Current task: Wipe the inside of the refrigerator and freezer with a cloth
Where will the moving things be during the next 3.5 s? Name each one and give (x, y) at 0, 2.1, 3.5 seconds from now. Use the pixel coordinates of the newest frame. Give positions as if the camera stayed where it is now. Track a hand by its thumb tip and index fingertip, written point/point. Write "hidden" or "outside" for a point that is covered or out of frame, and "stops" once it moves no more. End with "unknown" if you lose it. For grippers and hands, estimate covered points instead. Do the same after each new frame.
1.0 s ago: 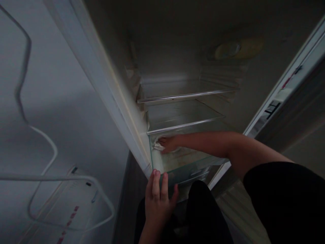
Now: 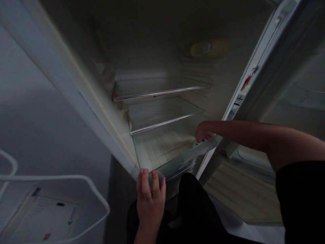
white cloth: (204, 142) hidden (184, 139)
clear plastic fridge drawer: (172, 146) (170, 146) (167, 133)
left hand: (162, 178)/(154, 171) (160, 179)/(154, 171) (183, 163)/(177, 153)
right hand: (200, 143)/(203, 144) (149, 177)/(157, 179) (196, 153)/(186, 142)

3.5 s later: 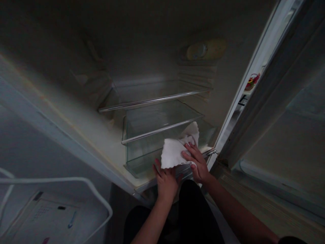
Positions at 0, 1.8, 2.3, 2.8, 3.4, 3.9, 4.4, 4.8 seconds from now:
white cloth: (179, 149) (158, 165) (147, 147) (176, 138) (164, 154) (150, 172) (199, 143) (159, 167)
clear plastic fridge drawer: (164, 141) (161, 128) stops
left hand: (180, 173)/(174, 162) (162, 191)/(160, 177) (132, 171)/(112, 169) (132, 170)/(110, 171) (132, 170)/(111, 171) (133, 170)/(110, 171) (134, 171)/(111, 171) (135, 171)/(114, 169)

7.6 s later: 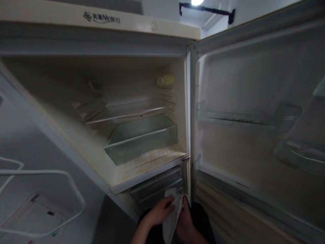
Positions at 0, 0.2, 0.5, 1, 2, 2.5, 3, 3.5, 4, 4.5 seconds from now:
white cloth: (173, 213) (185, 210) (204, 221) hidden (236, 97) (210, 98) (211, 100) (245, 111) (222, 110) (203, 130)
left hand: (175, 207)/(175, 210) (188, 206)/(188, 207) (212, 210)/(216, 207) (223, 186)/(214, 175) (222, 186)/(217, 173) stops
right hand: (182, 197)/(170, 200) (195, 195)/(183, 195) (219, 206)/(208, 200) (312, 174)/(314, 167) (215, 119)/(241, 124) (206, 120)/(207, 115) (196, 129)/(196, 118) (249, 124)/(249, 117) (210, 141)/(208, 137) (212, 140)/(209, 128)

